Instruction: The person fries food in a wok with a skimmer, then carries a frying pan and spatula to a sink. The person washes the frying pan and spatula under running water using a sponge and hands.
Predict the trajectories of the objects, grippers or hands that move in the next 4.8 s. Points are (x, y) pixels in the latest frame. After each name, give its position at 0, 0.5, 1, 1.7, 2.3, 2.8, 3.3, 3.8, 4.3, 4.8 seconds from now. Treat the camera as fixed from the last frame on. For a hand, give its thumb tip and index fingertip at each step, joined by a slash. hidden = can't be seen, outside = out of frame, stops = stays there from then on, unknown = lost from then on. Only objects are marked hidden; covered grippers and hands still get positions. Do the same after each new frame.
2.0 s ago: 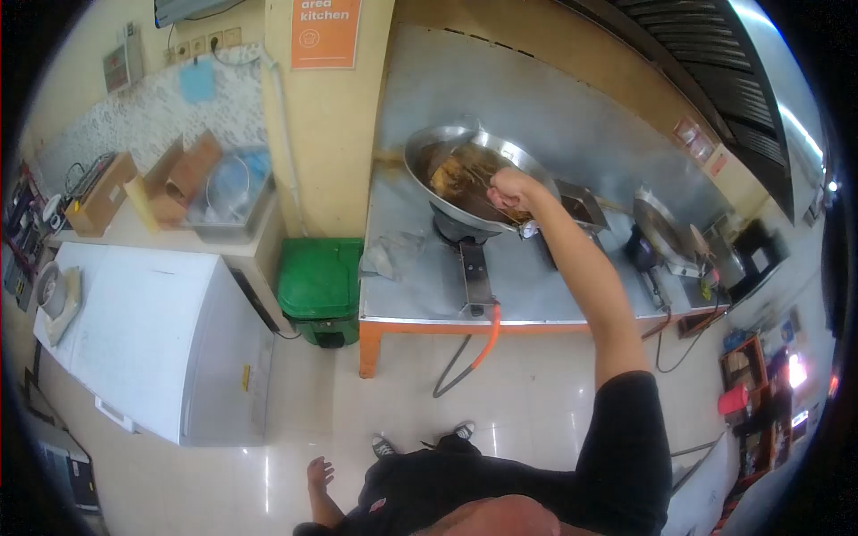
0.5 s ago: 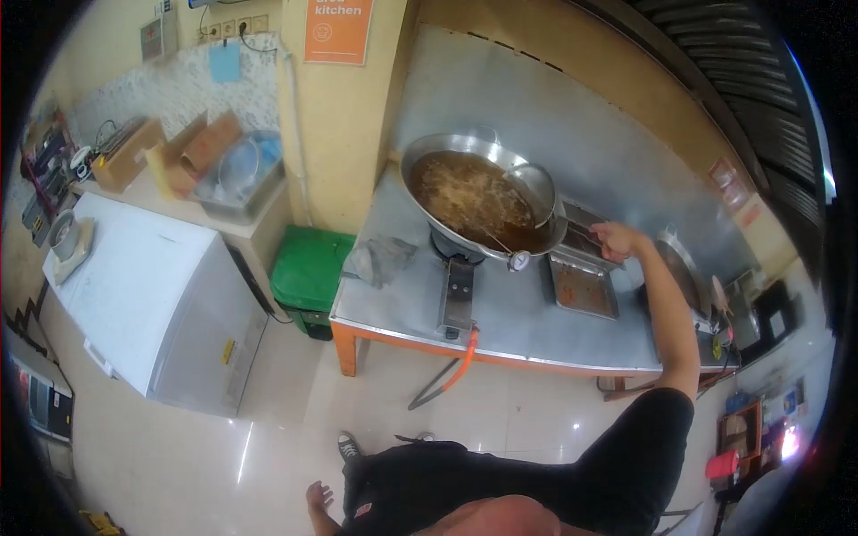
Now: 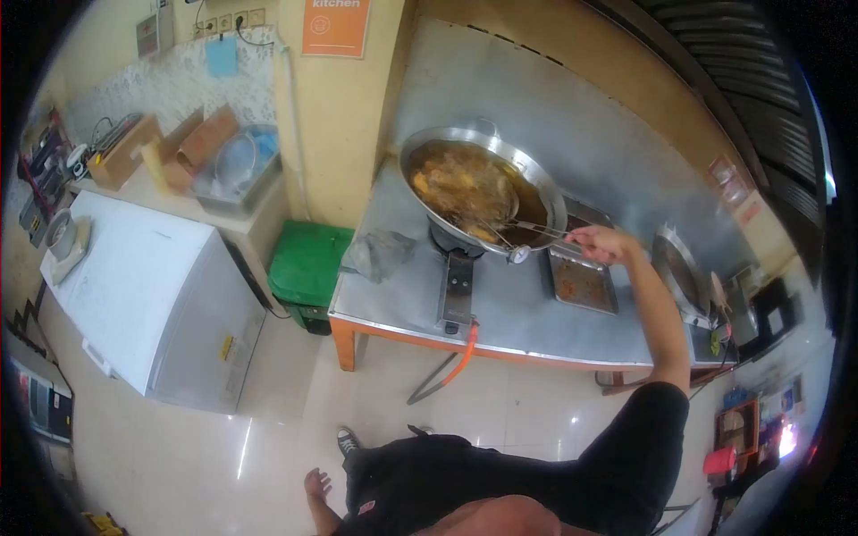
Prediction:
fine mesh skimmer with wire handle: (493, 204) (502, 189) (504, 176) (507, 155) (592, 158) (572, 227) (580, 232) stops
left hand: (315, 470)/(316, 468) (305, 469)/(307, 467) (280, 464)/(282, 463) (301, 466)/(301, 463) (390, 492)/(388, 489) (443, 411)/(439, 409) (482, 436)/(479, 436) (531, 407)/(525, 405) (520, 429)/(516, 429) (531, 410)/(525, 409)
right hand: (575, 238)/(568, 241) (558, 235)/(558, 240) (563, 234)/(564, 233) (591, 246)/(585, 232) (623, 251)/(621, 242) (603, 267)/(604, 263) (687, 316)/(692, 310) (711, 309)/(714, 302) (711, 317)/(714, 312) (703, 324)/(707, 318)

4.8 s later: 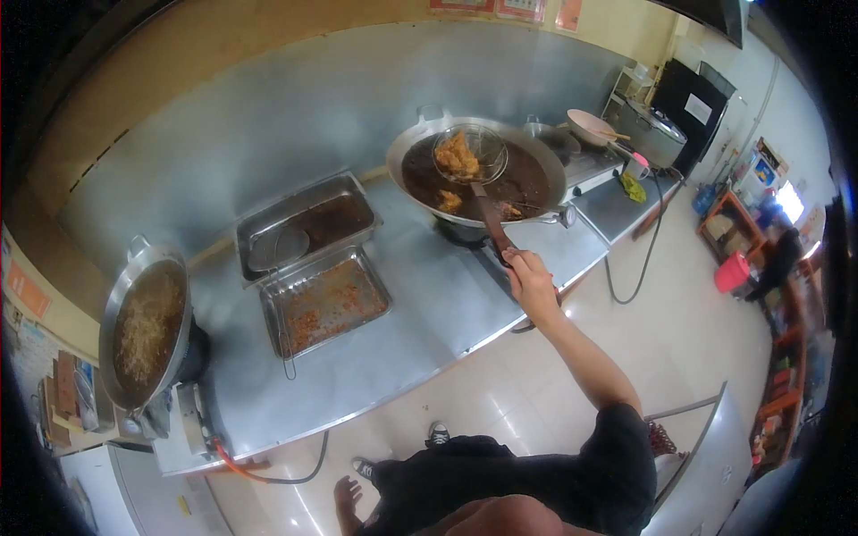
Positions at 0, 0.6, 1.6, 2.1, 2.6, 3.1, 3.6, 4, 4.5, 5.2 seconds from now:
spider skimmer with dark wooden handle: (477, 181) (478, 213) (485, 213) (483, 211) (483, 211) hidden hidden hidden hidden hidden
pink frying pan: (591, 127) (591, 127) (591, 127) (591, 127) (591, 127) (591, 127) (591, 127) (591, 127) (592, 123) (678, 170)
pink spatula with wooden handle: (610, 134) (610, 134) (610, 134) (610, 134) (610, 134) (610, 134) (610, 134) (610, 134) (610, 128) (694, 180)
golden fried chicken piece: (457, 155) (469, 166) (472, 179) (463, 188) hidden hidden hidden hidden hidden hidden
left hand: (346, 481)/(347, 477) (357, 495)/(358, 491) (363, 499)/(365, 495) (364, 496)/(367, 493) (435, 476)/(435, 474) (576, 408)/(571, 411) (649, 318)/(643, 324) (653, 202)/(651, 203) (632, 144)/(632, 147) (716, 208)/(716, 212)
right hand: (511, 269)/(509, 256) (517, 253)/(518, 239) (514, 250)/(514, 237) (551, 273)/(550, 258) (561, 498)/(558, 502) (614, 461)/(609, 464) (660, 401)/(656, 406) (690, 346)/(686, 349) (718, 267)/(714, 268) (731, 279)/(728, 279)

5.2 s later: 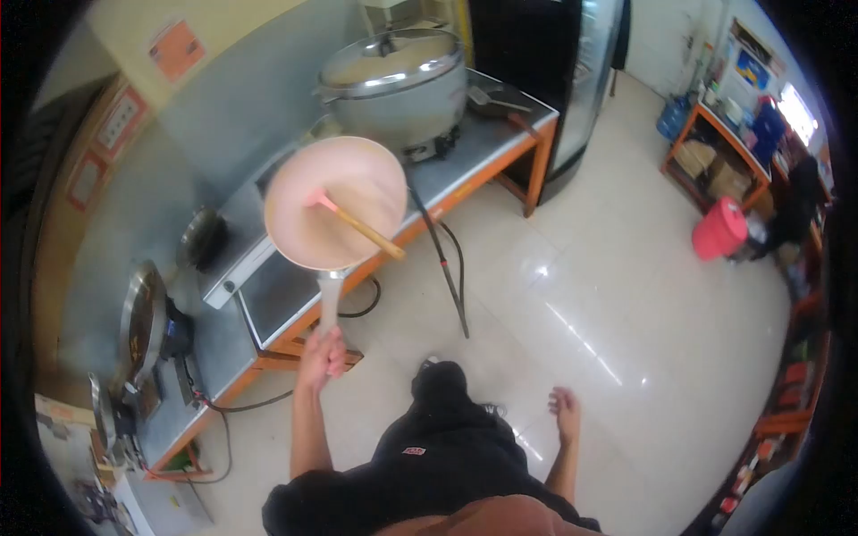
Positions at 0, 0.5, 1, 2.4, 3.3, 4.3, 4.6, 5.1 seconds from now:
pink frying pan: (335, 204) (683, 298) (718, 517) hidden hidden hidden hidden hidden
pink spatula with wooden handle: (353, 222) (684, 328) (711, 523) hidden hidden hidden hidden hidden
left hand: (336, 328)/(335, 340) (651, 390)/(643, 392) (724, 504)/(722, 500) unknown
right hand: (560, 394)/(555, 390) (696, 465)/(693, 460) outside unknown

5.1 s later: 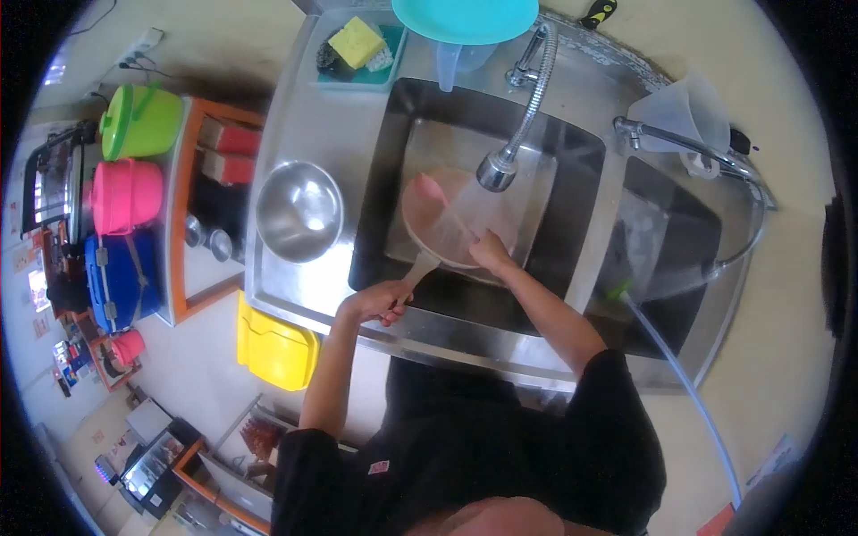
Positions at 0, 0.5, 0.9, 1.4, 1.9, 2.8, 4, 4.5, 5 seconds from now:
pink frying pan: (453, 218) (432, 211) (431, 211) (441, 220) (430, 214) (445, 211) (466, 214) stops
pink spatula with wooden handle: (453, 216) (483, 197) (475, 257) (441, 225) (487, 254) (496, 230) (484, 270) (483, 270) (495, 264)
left hand: (410, 285)/(408, 301) (402, 283)/(396, 300) (382, 280)/(380, 294) (377, 285)/(376, 295) (389, 298)/(382, 295) (403, 281)/(401, 274) (391, 266)/(390, 265) (392, 270)/(392, 269) (411, 279)/(398, 277)
right hand: (467, 239)/(463, 233) (500, 221)/(500, 210) (507, 259)/(499, 250) (466, 243)/(461, 234) (513, 268)/(488, 249) (511, 247)/(502, 232) (524, 284)/(507, 259) (528, 285)/(508, 259) (530, 270)/(507, 254)

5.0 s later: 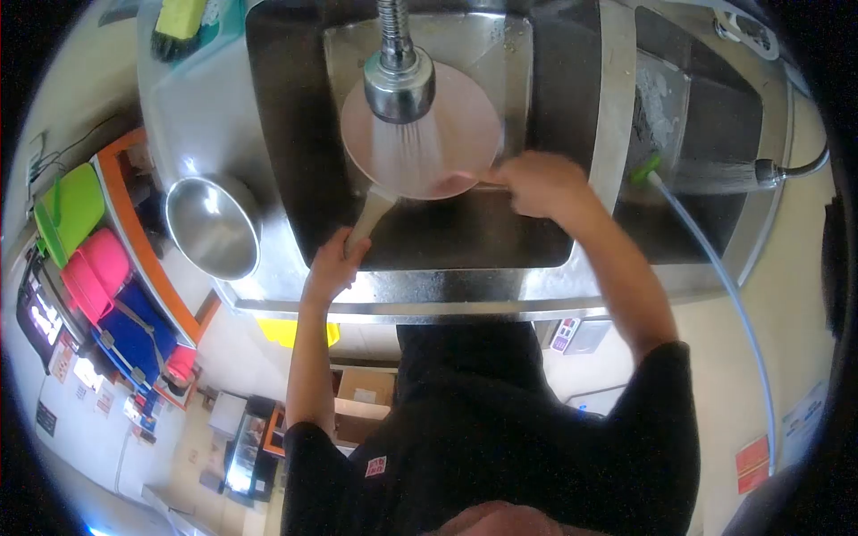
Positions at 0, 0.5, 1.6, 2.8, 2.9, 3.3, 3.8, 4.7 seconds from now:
pink frying pan: (421, 130) (415, 89) (312, 199) (306, 208) (302, 208) (306, 203) (356, 179) (378, 175)
pink spatula with wooden handle: (480, 180) (496, 133) hidden (433, 142) stops
yellow sponge: (181, 16) (181, 16) (181, 16) (163, 15) (179, 6) (218, 53) (386, 205) (407, 214)
left hand: (370, 243)/(358, 240) (352, 200)/(338, 190) (321, 313)/(306, 281) (330, 309)/(319, 285) (333, 310)/(315, 283) (315, 302)/(300, 268) (333, 290)/(325, 260) (355, 303)/(347, 272)
right hand: (524, 194)/(486, 175) (562, 156)/(510, 135) (187, 216)/(182, 207) (151, 42)/(139, 30) (174, 19)/(163, 11) (193, 120)/(190, 115) (377, 223)/(364, 209) (390, 211)/(379, 203)

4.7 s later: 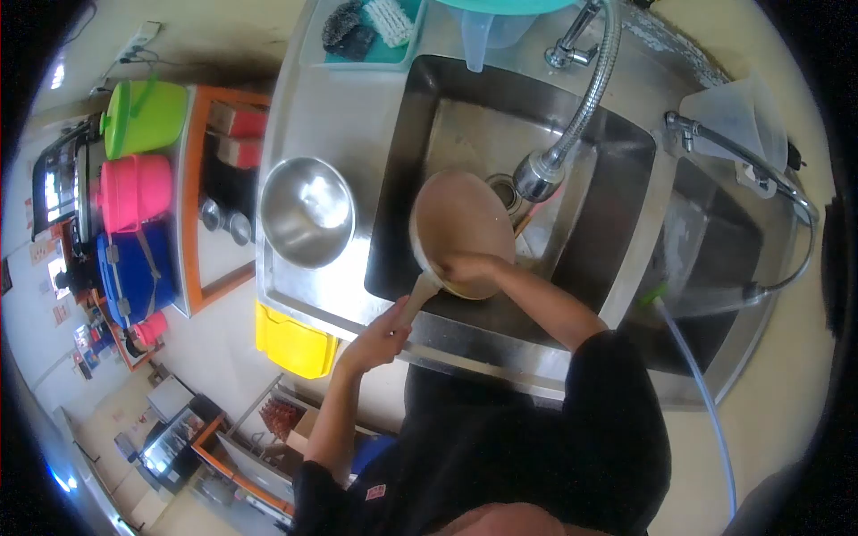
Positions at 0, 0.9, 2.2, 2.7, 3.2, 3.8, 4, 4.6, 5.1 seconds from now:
pink frying pan: (463, 233) (450, 234) (472, 231) (456, 219) (471, 202) (509, 196) (512, 194) (515, 188) (502, 201)
pink spatula with wooden handle: (526, 221) (526, 221) (526, 221) (526, 221) (526, 221) (526, 221) (536, 225) (564, 236) (456, 281)
yellow sponge: (453, 279) hidden (494, 288) (487, 204) (430, 184) (536, 243) (556, 242) (539, 288) (539, 318)
left hand: (406, 328)/(403, 302) (413, 332)/(407, 298) (414, 327)/(410, 300) (399, 314)/(395, 289) (409, 304)/(423, 294) (418, 267)/(412, 249) (411, 253)/(408, 243) (444, 239)/(434, 228) (514, 238)/(513, 242)
right hand: (445, 270)/(436, 260) (460, 218)/(464, 212) (479, 283)/(475, 275) (475, 218)/(482, 207) (432, 175)/(432, 160) (535, 230)/(544, 223) (564, 233)/(566, 230) (535, 259)/(545, 263) (521, 277)/(523, 278)

